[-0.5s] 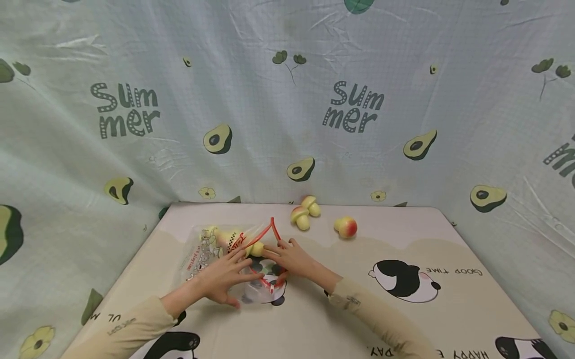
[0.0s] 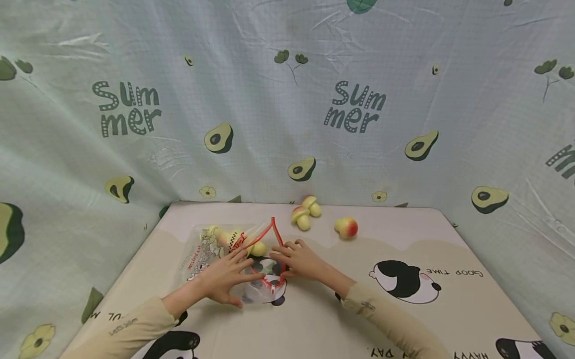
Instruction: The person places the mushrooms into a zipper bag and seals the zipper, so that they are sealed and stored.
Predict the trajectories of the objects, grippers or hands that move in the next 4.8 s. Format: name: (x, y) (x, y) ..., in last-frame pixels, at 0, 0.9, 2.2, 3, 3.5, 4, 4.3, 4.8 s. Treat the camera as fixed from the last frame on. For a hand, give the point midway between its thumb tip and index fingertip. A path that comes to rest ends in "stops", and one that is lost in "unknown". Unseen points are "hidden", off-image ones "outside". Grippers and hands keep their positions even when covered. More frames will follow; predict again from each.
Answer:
right hand: (272, 266) (314, 230) (338, 215) (334, 217) (333, 220) (331, 224) stops

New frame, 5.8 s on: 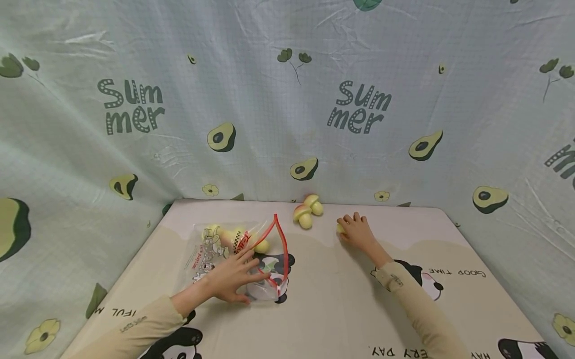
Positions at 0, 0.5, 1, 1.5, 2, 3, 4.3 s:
yellow toy mushroom with red cap: (344, 229) (344, 235) (342, 240) (337, 243) (330, 245) (308, 250) (289, 248)
right hand: (335, 227) (333, 229) (328, 232) (324, 236) (318, 240) (305, 249) (287, 248)

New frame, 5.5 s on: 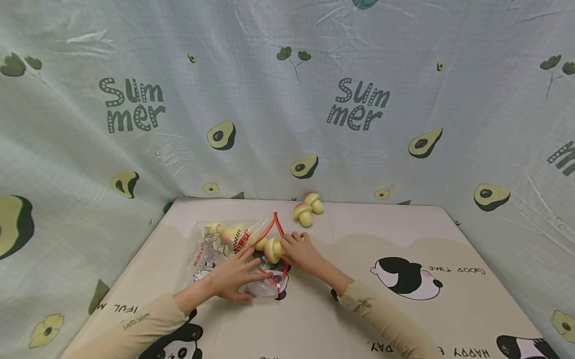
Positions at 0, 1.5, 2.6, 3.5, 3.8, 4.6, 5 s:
right hand: (279, 251) (287, 264) (283, 264) (282, 262) (281, 262) (273, 262) (272, 265)

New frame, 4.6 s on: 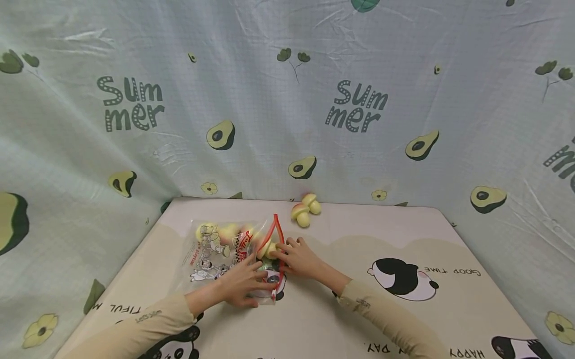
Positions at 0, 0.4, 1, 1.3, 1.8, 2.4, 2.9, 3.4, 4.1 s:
yellow toy mushroom with red cap: (268, 249) (264, 248) (262, 245) stops
left hand: (265, 296) (263, 290) (259, 281) (259, 280) (257, 278) stops
right hand: (271, 262) (270, 265) (268, 264) (267, 263) (267, 261) (266, 260) (267, 260) (269, 259) (278, 247)

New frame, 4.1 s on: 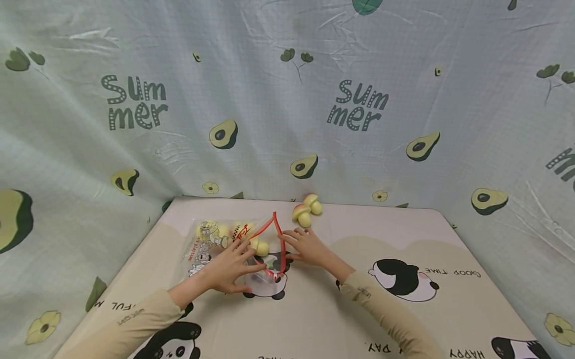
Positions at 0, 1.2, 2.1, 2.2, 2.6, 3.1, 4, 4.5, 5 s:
right hand: (279, 246) (300, 222) (298, 216) (298, 216) (297, 217) (294, 219) (293, 218) (298, 221) (300, 221)

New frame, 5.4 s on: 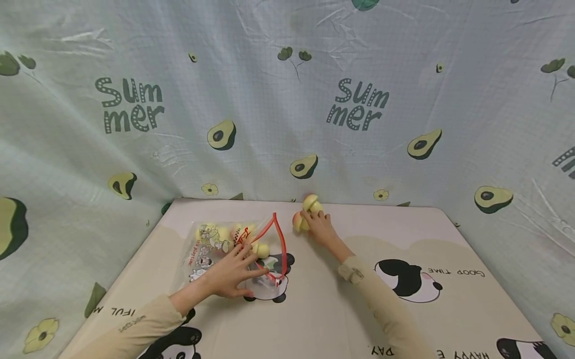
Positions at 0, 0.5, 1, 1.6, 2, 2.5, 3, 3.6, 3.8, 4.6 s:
yellow toy mushroom with red cap: (301, 221) (301, 222) (301, 223) (298, 229) (295, 233) (289, 240) (282, 247) (275, 255) (274, 258) (270, 257)
right hand: (302, 222) (303, 224) (303, 225) (299, 232) (296, 236) (291, 242) (284, 248) (276, 256) stops

